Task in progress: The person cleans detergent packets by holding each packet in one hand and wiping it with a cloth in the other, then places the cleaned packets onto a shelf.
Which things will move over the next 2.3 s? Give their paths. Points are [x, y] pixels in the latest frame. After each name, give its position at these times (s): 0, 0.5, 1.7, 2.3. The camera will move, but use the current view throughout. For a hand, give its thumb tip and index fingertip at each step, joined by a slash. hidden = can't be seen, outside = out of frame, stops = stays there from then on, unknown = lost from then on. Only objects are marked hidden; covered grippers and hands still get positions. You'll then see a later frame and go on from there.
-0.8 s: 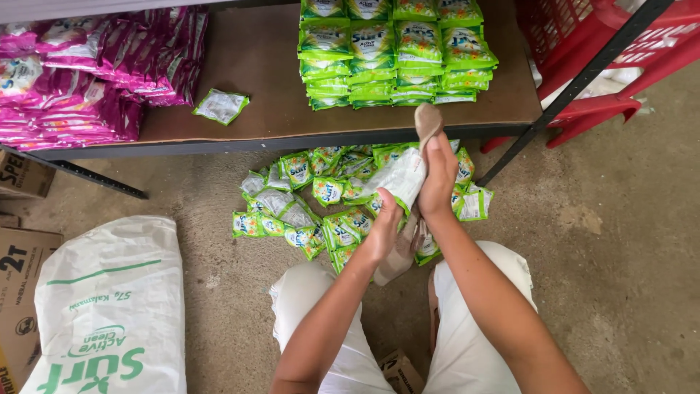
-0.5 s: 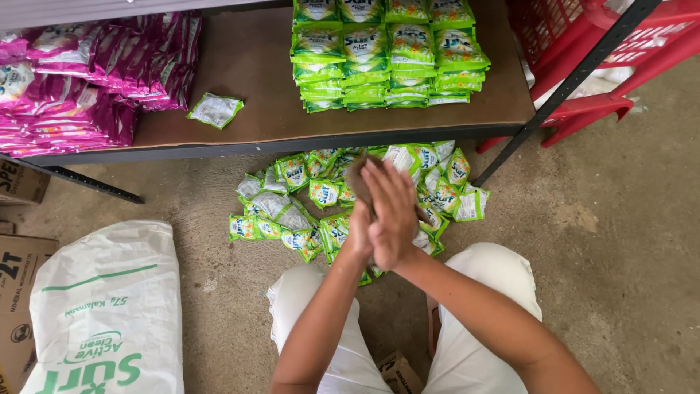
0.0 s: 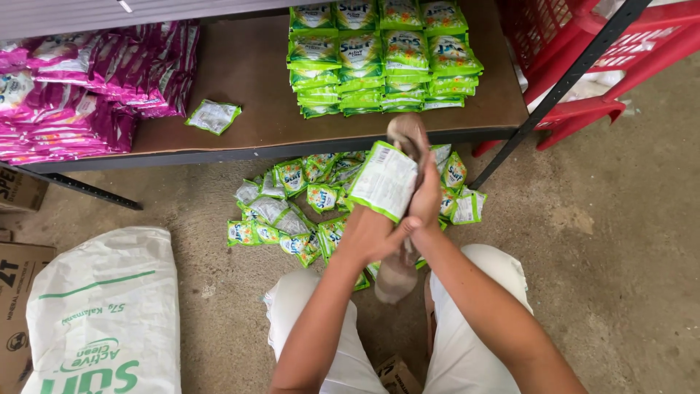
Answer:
green and white detergent packet strip: [385, 182] [365, 181] [361, 187] [349, 187]
brown wiping cloth: [408, 208] [401, 197] [372, 160] [390, 219]
left hand: [415, 221]/[406, 176] [388, 205]/[387, 173] [331, 178]/[376, 157] [266, 165]/[344, 132]
right hand: [434, 156]/[407, 140] [412, 141]/[402, 139] [384, 174]/[378, 139] [391, 165]/[367, 165]

